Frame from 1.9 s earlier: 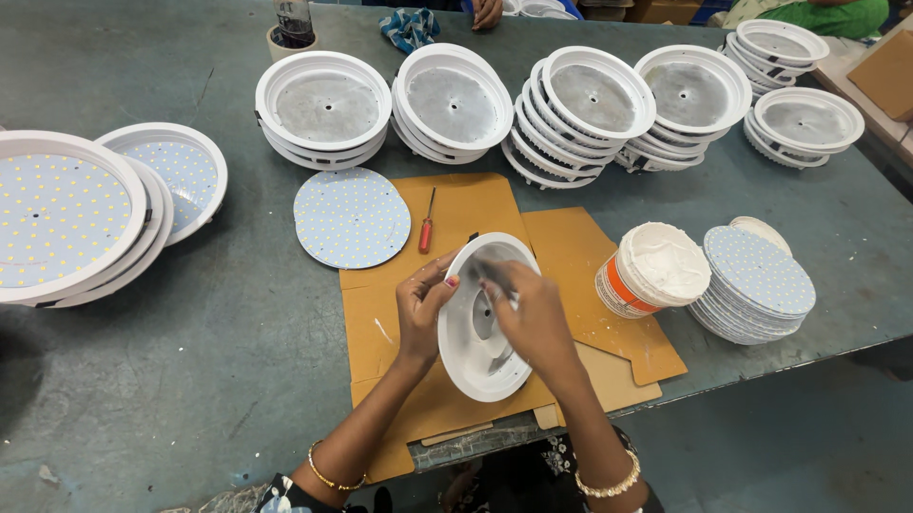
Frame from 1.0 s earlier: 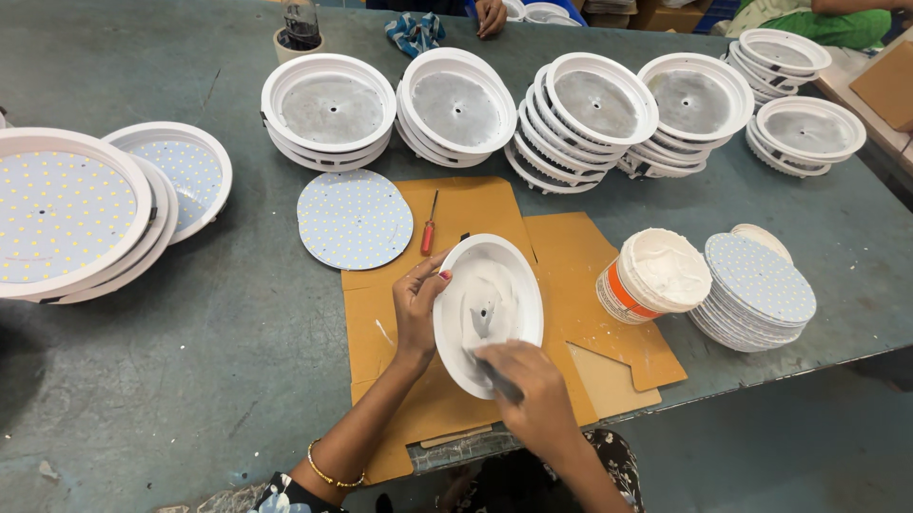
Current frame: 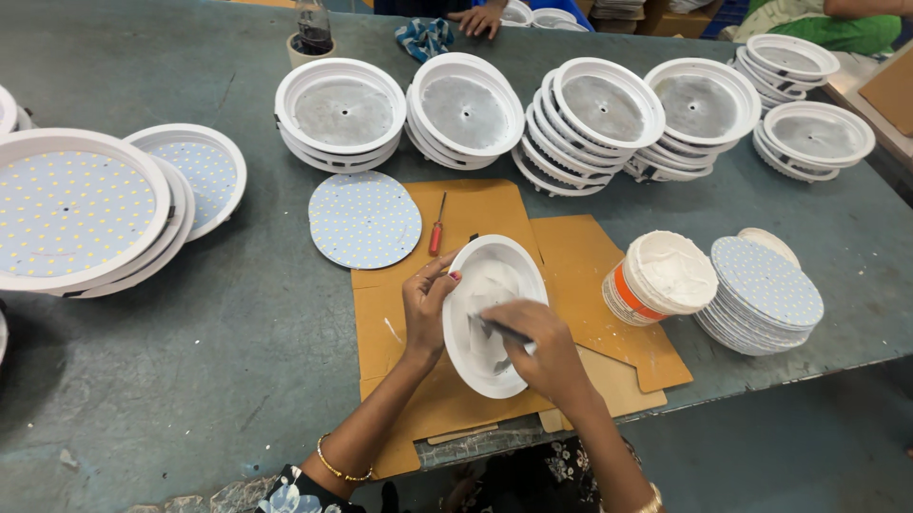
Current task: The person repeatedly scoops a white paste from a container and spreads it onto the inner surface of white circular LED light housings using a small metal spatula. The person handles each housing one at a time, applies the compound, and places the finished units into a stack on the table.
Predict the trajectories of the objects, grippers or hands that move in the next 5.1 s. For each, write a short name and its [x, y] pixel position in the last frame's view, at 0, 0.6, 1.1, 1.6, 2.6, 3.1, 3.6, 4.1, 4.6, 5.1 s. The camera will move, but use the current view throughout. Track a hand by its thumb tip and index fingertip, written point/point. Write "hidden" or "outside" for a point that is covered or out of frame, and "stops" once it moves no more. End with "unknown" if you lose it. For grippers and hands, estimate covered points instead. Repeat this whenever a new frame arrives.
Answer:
small metal spatula: [499, 328] [520, 361] [526, 307] [533, 349] outside [897, 392] [844, 335] [794, 281] [685, 256] [709, 249]
round LED board: [365, 219] [365, 219] [365, 219] [365, 219] [365, 219] [365, 219] [365, 219] [381, 222] [568, 329] [619, 347]
left hand: [455, 276]/[468, 252] [459, 280]/[470, 249] [462, 282]/[472, 249] [465, 278]/[475, 250] [733, 283]/[738, 244] [890, 315]/[844, 233] [461, 206]/[377, 162] [437, 217]/[364, 165] [517, 305]/[567, 286] [546, 308]/[620, 295]
right hand: [508, 337]/[488, 313] [522, 367]/[516, 344] [536, 317]/[523, 293] [530, 352]/[526, 333] outside outside unknown

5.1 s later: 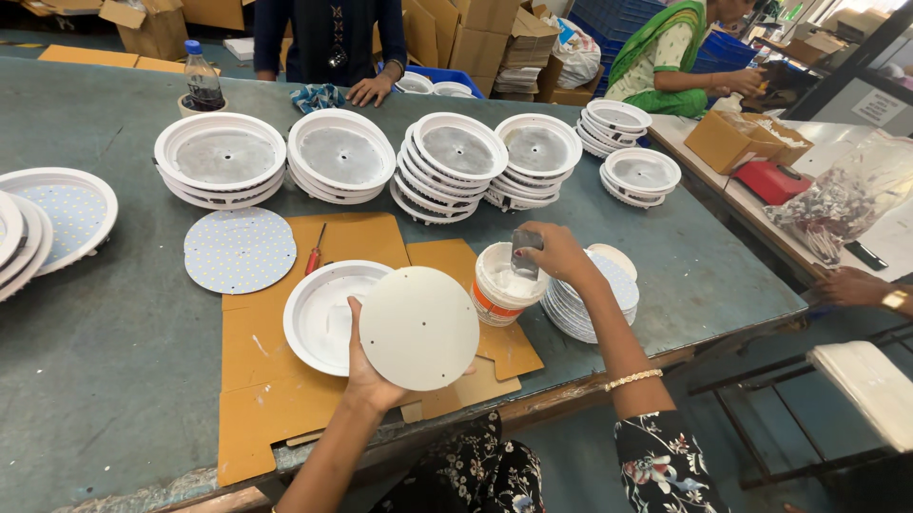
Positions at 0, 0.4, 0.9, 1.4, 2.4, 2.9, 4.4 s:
small metal spatula: [525, 254] [518, 260] [477, 268] [429, 321] [525, 264] [522, 284] [491, 313]
round LED board: [419, 328] [417, 322] [428, 315] [425, 319] [423, 331] [422, 334] [441, 342]
left hand: [347, 296]/[420, 283] [356, 295]/[416, 281] [370, 295]/[428, 278] [376, 311]/[417, 301] [382, 307]/[431, 301] [382, 307]/[427, 298] [403, 338]/[435, 323]
right hand: [520, 256]/[518, 234] [515, 260]/[514, 241] [489, 275]/[487, 259] [438, 356]/[427, 318] [518, 265]/[516, 255] [521, 291]/[514, 262] [490, 310]/[487, 309]

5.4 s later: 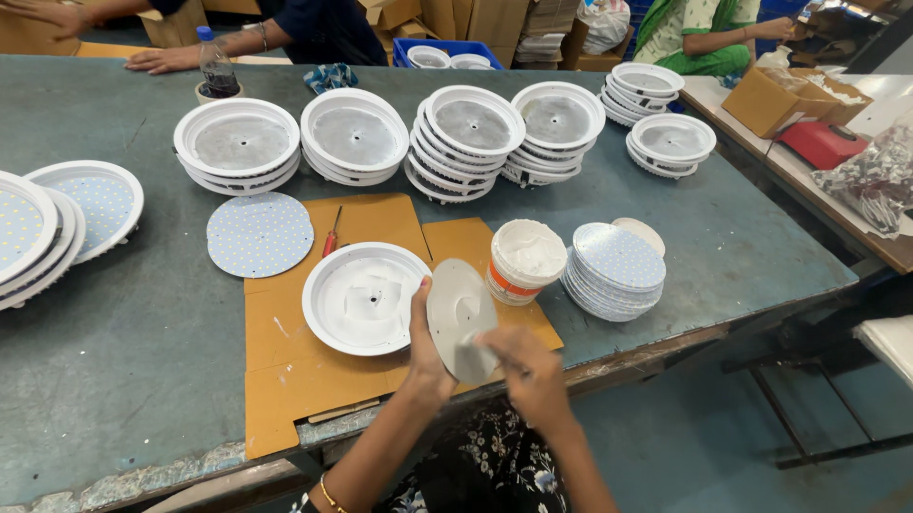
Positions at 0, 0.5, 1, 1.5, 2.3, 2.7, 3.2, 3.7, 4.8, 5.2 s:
small metal spatula: [492, 352] [500, 349] [500, 349] [514, 326] [493, 307] [489, 318] [483, 384] [458, 342] [498, 319] [496, 318]
white round light housing: [371, 298] [371, 298] [371, 298] [371, 298] [371, 298] [371, 298] [371, 298] [371, 298] [373, 300] [335, 314]
round LED board: [462, 321] [462, 322] [466, 318] [471, 311] [466, 320] [462, 324] [448, 328] [415, 298] [373, 302] [331, 319]
left hand: [424, 285]/[470, 283] [421, 288]/[464, 283] [446, 304]/[470, 298] [463, 322]/[467, 274] [439, 310]/[467, 298] [424, 302]/[465, 296] [396, 291]/[446, 285] [377, 290]/[412, 269] [320, 305]/[298, 287] [257, 328]/[248, 313]
right hand: [499, 347]/[483, 329] [506, 353]/[491, 325] [491, 347]/[492, 338] [503, 329]/[500, 321] [488, 308]/[482, 288] [482, 324]/[469, 306] [490, 373]/[461, 360] [455, 343]/[451, 326] [495, 319]/[499, 310] [493, 319]/[496, 308]

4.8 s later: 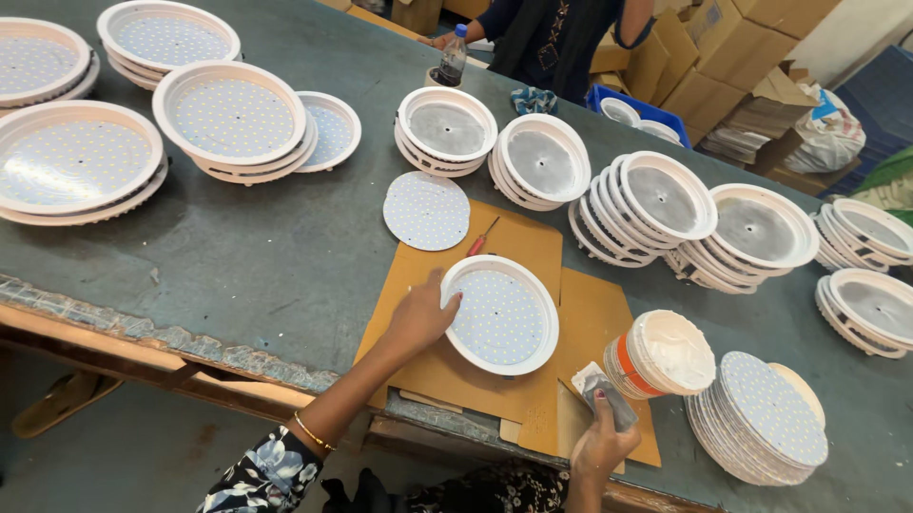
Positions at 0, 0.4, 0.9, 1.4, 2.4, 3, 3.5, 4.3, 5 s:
small metal spatula: [605, 396] [602, 393] [606, 396] [601, 394] [605, 390] [596, 398] [597, 377] [590, 357] [540, 362]
white round light housing: [498, 315] [455, 308] [213, 248] [137, 174] [105, 148] [105, 148] [105, 148] [105, 148] hidden
round LED board: [496, 316] [452, 311] [208, 250] [131, 175] [70, 157] [70, 157] [70, 157] [70, 157] hidden
white round light housing: [448, 125] [448, 125] [448, 125] [448, 125] [448, 125] [462, 130] [512, 197] [504, 343] [520, 340]
left hand: [460, 298]/[446, 272] [399, 290]/[397, 273] [147, 275]/[135, 263] [62, 219]/[63, 208] [254, 145]/[213, 118] [469, 148]/[451, 135] [473, 210]/[466, 186] [480, 291]/[460, 299] [519, 290]/[486, 299]
right hand: [602, 395]/[608, 388] [599, 393]/[606, 384] [598, 393]/[606, 380] [593, 382]/[603, 370] [603, 394]/[608, 385] [597, 402]/[605, 395] [587, 363]/[599, 354] [588, 365]/[598, 352] [538, 404]/[539, 362]

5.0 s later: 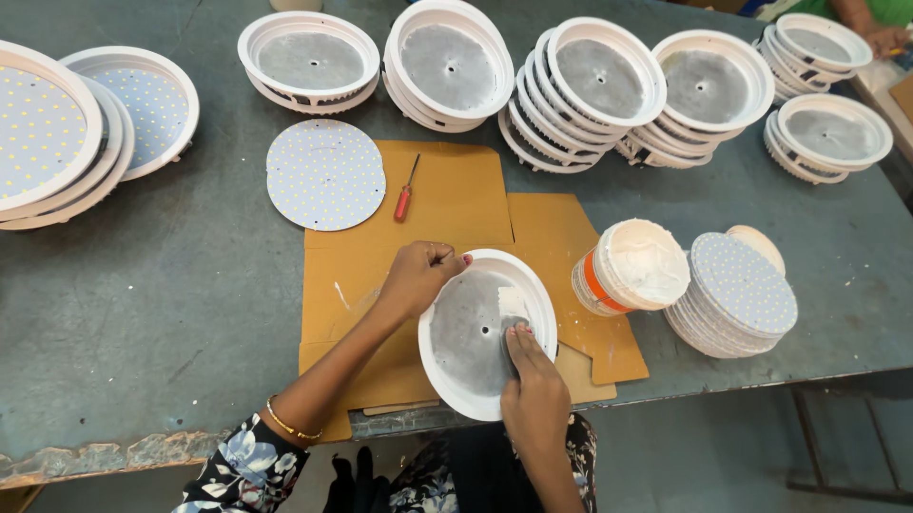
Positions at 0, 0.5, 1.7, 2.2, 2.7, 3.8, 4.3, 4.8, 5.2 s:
small metal spatula: [514, 331] [517, 384] [669, 243] [648, 247] [667, 244] [537, 306] [518, 259] [473, 283] [483, 375]
white round light housing: [486, 332] [490, 329] [489, 332] [467, 297] [464, 298] [459, 307] [451, 310] stops
left hand: [468, 258]/[433, 281] [474, 256]/[437, 279] [466, 263]/[437, 284] [443, 231]/[415, 258] [441, 233]/[409, 258] [447, 240]/[416, 266] [453, 240]/[428, 265] [449, 239]/[431, 263] [447, 237]/[423, 263]
right hand: [522, 377]/[512, 331] [526, 401]/[513, 363] [670, 255]/[667, 231] [643, 261]/[652, 227] [651, 247]/[671, 234] [533, 303]/[528, 312] [512, 255]/[509, 259] [465, 292]/[454, 260] [490, 368]/[459, 353]

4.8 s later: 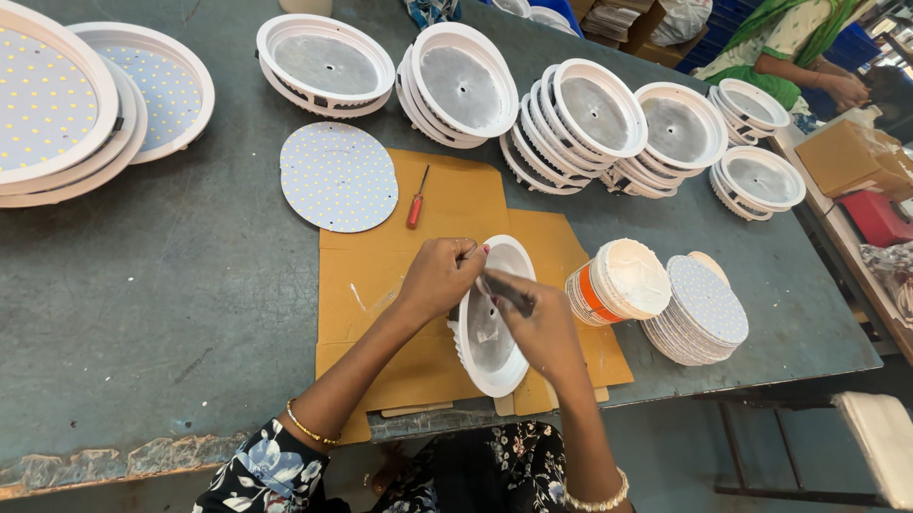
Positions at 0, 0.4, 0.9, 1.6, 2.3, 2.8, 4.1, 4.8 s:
small metal spatula: [505, 292] [513, 380] [530, 338] [537, 294] [532, 292] [539, 302] [508, 344] [522, 358]
right hand: [497, 300]/[487, 270] [517, 373]/[491, 358] [534, 347]/[521, 319] [532, 298]/[530, 283] [532, 298]/[531, 282] [534, 302]/[541, 301] [511, 342]/[495, 320] [523, 357]/[512, 338]

